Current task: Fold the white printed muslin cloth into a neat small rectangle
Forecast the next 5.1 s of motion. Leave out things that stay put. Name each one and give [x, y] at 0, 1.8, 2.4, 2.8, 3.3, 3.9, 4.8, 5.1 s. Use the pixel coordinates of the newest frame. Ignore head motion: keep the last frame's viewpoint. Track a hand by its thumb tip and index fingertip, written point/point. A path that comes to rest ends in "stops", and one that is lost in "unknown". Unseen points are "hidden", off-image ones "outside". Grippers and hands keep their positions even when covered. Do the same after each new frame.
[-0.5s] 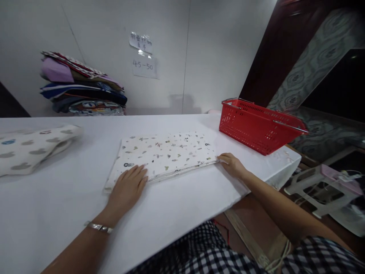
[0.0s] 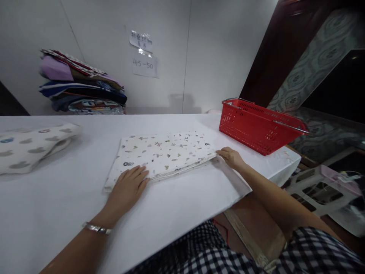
white printed muslin cloth: [167, 155] [174, 158] [174, 156] [172, 158] [169, 157] [166, 155] [156, 165] [144, 169]
left hand: [147, 180]/[148, 172] [139, 188]/[145, 181] [110, 180]/[115, 179] [109, 179]/[115, 177] [108, 178]/[114, 179] [115, 180]/[116, 182] stops

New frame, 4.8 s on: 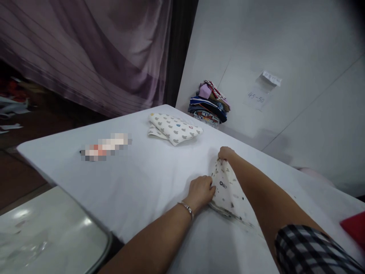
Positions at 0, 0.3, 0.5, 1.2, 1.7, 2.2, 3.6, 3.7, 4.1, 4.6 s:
white printed muslin cloth: [242, 199] [240, 199] [243, 198] [266, 201] [272, 204] [266, 200] [257, 201] stops
left hand: [213, 187]/[211, 187] [214, 187]/[211, 187] [212, 186]/[211, 187] [212, 186]/[210, 187] [213, 184]/[210, 186] [216, 183]/[211, 185] [223, 184]/[220, 174] stops

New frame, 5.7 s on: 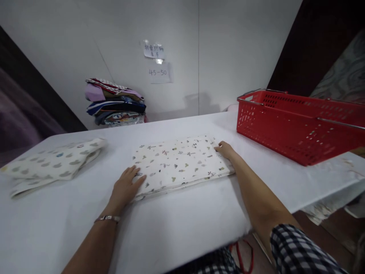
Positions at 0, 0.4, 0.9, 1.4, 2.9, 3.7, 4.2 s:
white printed muslin cloth: [180, 163] [180, 164] [180, 165] [175, 165] [171, 167] stops
left hand: [143, 176]/[140, 170] [144, 176]/[141, 169] [144, 177]/[141, 170] [147, 180]/[148, 177] [163, 188]/[164, 190] [166, 193]/[168, 188] [167, 192]/[168, 189]
right hand: [215, 147]/[218, 146] [216, 146]/[220, 145] [221, 156]/[226, 151] [226, 162]/[226, 160] [221, 172]/[218, 175] [223, 180]/[217, 176] [210, 183]/[206, 178]

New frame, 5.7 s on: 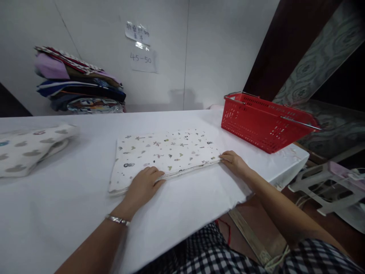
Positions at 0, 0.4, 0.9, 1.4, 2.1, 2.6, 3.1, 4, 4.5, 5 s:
white printed muslin cloth: [167, 155] [167, 155] [168, 154] [173, 157] [172, 157] [174, 161] [171, 160] [173, 160] [177, 159] [176, 158]
left hand: [163, 179]/[164, 176] [164, 179]/[165, 177] [163, 180]/[165, 177] [161, 185]/[165, 180] [116, 186]/[120, 188] [111, 197]/[113, 201] [109, 201]/[114, 202] [112, 195]/[111, 204] [119, 169]/[116, 167] [125, 157]/[119, 159]

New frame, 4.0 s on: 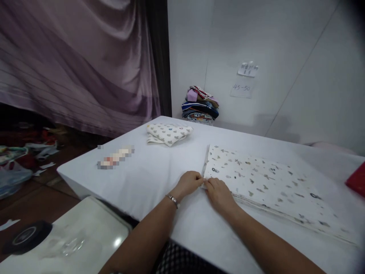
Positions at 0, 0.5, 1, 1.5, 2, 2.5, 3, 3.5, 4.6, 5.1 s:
white printed muslin cloth: [261, 184] [263, 185] [261, 183] [260, 181] [257, 180] [261, 180] [254, 177] [252, 176] [246, 177] [245, 177]
left hand: [204, 180]/[201, 186] [210, 164]/[207, 162] [213, 158]/[208, 157] [217, 148]/[213, 148] [212, 149]/[209, 145] [213, 147]/[211, 144] [217, 165]/[218, 161] [216, 170]/[217, 166] stops

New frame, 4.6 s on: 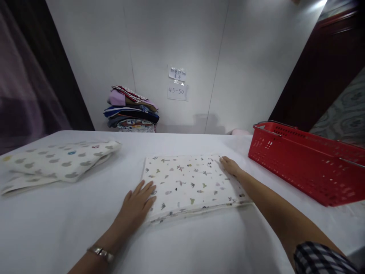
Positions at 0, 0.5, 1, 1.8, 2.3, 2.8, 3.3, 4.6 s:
left hand: [153, 197]/[157, 187] [153, 197]/[157, 188] [153, 197]/[157, 188] [154, 198]/[157, 188] [155, 198]/[159, 188] [156, 198]/[157, 192] [173, 217]/[176, 217] [174, 220]/[172, 225]

